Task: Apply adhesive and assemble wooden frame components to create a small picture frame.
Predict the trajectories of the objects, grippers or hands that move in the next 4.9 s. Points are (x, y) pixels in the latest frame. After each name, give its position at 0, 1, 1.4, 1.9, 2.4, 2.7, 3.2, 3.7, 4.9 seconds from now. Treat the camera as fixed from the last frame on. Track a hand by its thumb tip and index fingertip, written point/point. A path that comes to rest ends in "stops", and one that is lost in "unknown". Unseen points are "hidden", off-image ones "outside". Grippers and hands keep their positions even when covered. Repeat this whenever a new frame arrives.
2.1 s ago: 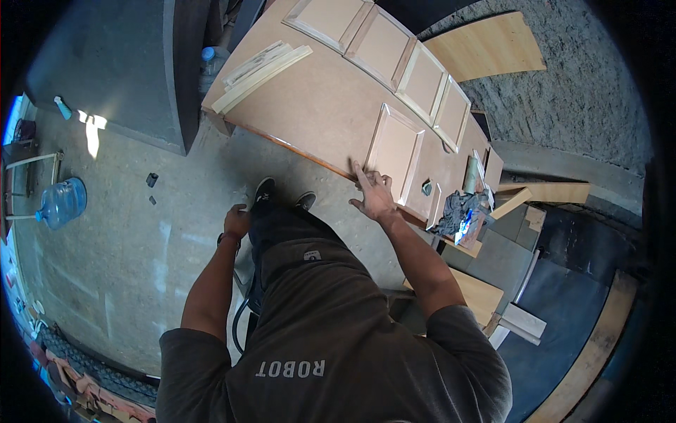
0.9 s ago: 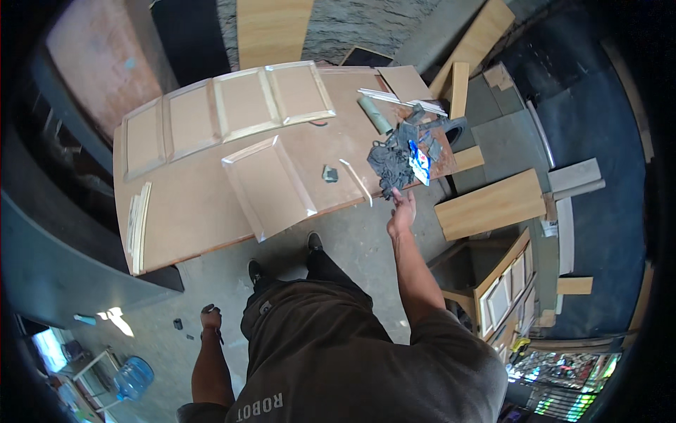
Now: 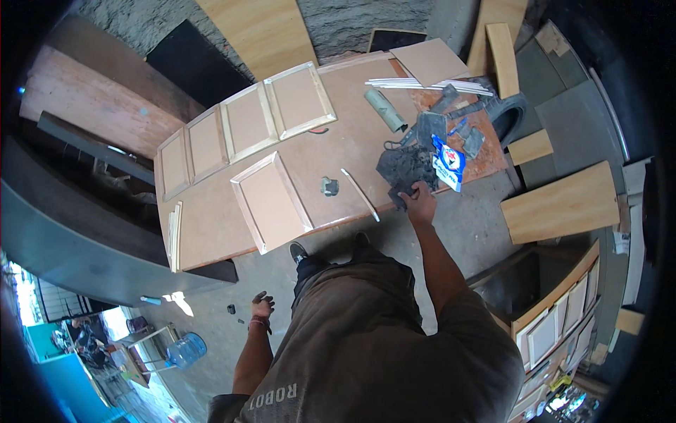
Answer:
short mitered wooden frame strip: (361, 194) (359, 186) (271, 196) (248, 198) (199, 203) (196, 203) (194, 202) (195, 216) (208, 233)
left hand: (269, 297)/(264, 289) (255, 271)/(251, 265) (245, 214)/(247, 204) (245, 207)/(245, 203) (206, 202)/(208, 202) (200, 202)/(203, 202) (192, 207)/(194, 205) (188, 213)/(194, 201) (197, 224)/(203, 217)
right hand: (402, 195)/(414, 187) (363, 193)/(371, 179) (284, 209)/(291, 194) (275, 213)/(282, 199) (245, 218)/(251, 235) (222, 223)/(225, 231) (207, 217)/(211, 210) (201, 226)/(200, 220) (209, 243)/(210, 236)

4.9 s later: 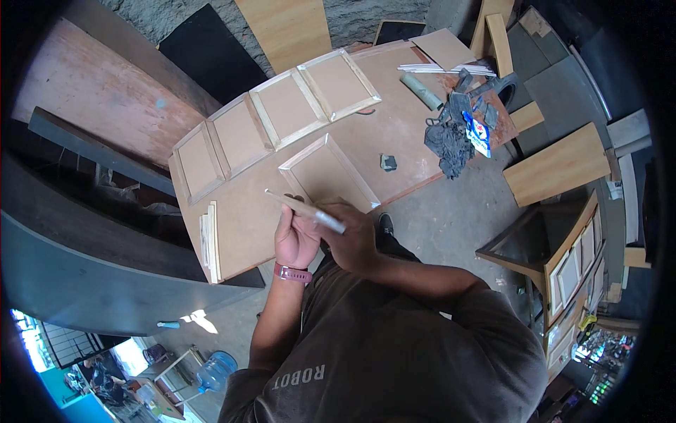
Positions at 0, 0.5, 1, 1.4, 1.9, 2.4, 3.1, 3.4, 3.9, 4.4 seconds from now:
short mitered wooden frame strip: (306, 210) (382, 192) (366, 222) (358, 224) (360, 220) stops
left hand: (279, 206)/(291, 196) (310, 233)/(311, 231) (324, 241)/(324, 241) (343, 244)/(345, 243) (343, 237)/(344, 237) (317, 242)/(321, 244) (317, 230)/(317, 233) stops
right hand: (315, 220)/(314, 212) (397, 190)/(394, 193) (375, 218)/(374, 221) (367, 220)/(369, 223) (367, 218)/(368, 220) stops

